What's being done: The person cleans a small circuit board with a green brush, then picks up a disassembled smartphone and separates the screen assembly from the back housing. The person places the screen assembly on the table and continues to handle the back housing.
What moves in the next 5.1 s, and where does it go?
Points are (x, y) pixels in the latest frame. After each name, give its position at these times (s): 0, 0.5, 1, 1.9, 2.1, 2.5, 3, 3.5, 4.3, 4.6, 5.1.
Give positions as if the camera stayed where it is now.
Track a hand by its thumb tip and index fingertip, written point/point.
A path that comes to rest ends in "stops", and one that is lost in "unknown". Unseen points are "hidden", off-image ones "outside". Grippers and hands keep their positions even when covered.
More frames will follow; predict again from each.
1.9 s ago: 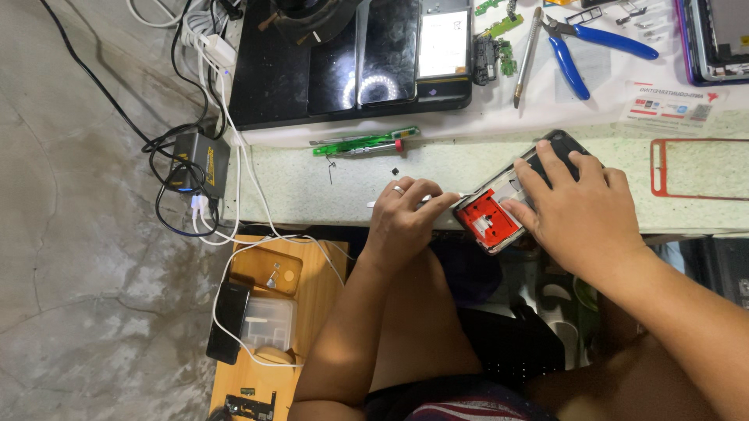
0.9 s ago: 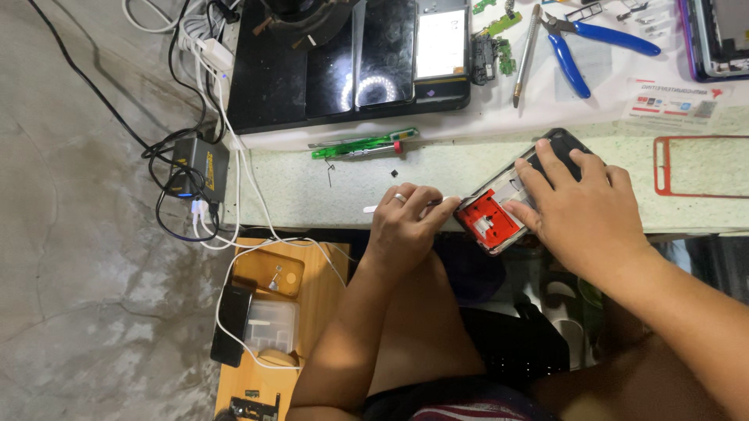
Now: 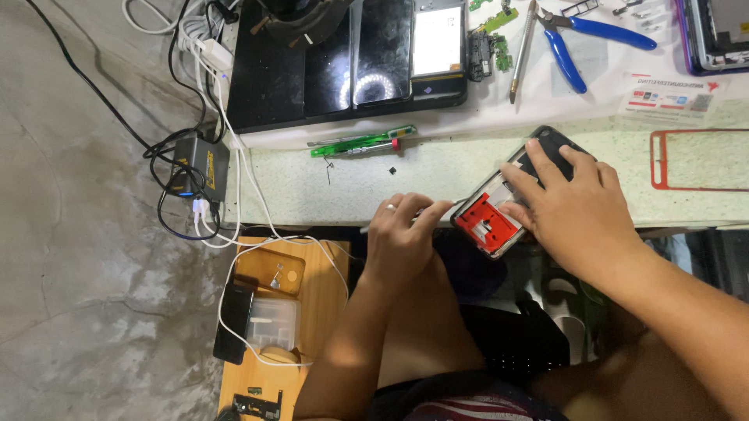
smartphone housing with red insert: (515, 193) (518, 193) (516, 193) (517, 193) (520, 193) (521, 194) (518, 200) (515, 195) (506, 199) (508, 205) (524, 207)
flat silver blade tool: (412, 215) (437, 231) (436, 230) (440, 231) (441, 225) (443, 215) (445, 202) (369, 169) (356, 160) stops
left hand: (430, 215)/(448, 201) (444, 233)/(451, 215) (442, 233)/(451, 216) (449, 237)/(457, 214) (462, 228)/(467, 206) (464, 222)/(466, 205) (455, 205)/(464, 191) (373, 172)/(374, 161) (331, 155)/(324, 150) (331, 160)/(327, 151) (335, 163)/(330, 155)
right hand: (507, 210)/(506, 166) (504, 211)/(497, 171) (504, 211)/(496, 171) (505, 210)/(501, 171) (506, 210)/(506, 171) (504, 212)/(507, 172) (504, 218)/(510, 175) (506, 215)/(515, 169) (496, 219)/(508, 173) (500, 225)/(509, 179) (516, 225)/(521, 179)

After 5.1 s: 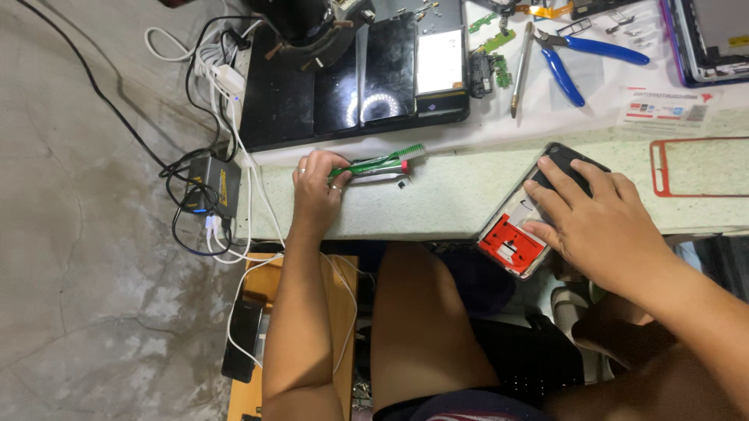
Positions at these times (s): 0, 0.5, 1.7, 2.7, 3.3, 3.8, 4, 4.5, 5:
smartphone housing with red insert: (538, 210) (534, 212) (540, 203) (510, 185) (503, 173) (496, 186) (494, 190) (494, 203) (496, 207)
thin metal pry tool: (370, 160) (371, 163) (366, 151) (457, 137) (450, 126) (444, 141) (439, 148) (390, 178) (403, 228)
left hand: (350, 173)/(345, 166) (368, 158)/(366, 156) (363, 153)/(366, 152) (466, 130)/(464, 154) (464, 130)/(466, 147) (465, 145)/(469, 155) (465, 163)/(470, 153) (388, 159)/(419, 172) (421, 215)/(423, 206)
right hand: (531, 229)/(534, 183) (530, 230)/(535, 185) (532, 221)/(535, 174) (505, 203)/(502, 159) (498, 190)/(492, 148) (489, 204)/(487, 161) (489, 207)/(485, 163) (485, 219)/(484, 178) (492, 225)/(481, 187)

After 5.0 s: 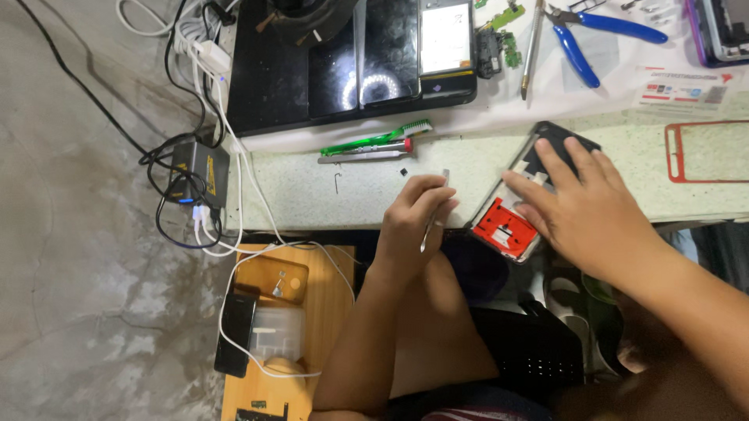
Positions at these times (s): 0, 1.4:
smartphone housing with red insert: (528, 192) (556, 192)
thin metal pry tool: (433, 215) (485, 264)
left hand: (448, 200)/(450, 191) (496, 247)/(493, 243)
right hand: (523, 211)/(511, 170) (543, 215)/(524, 183)

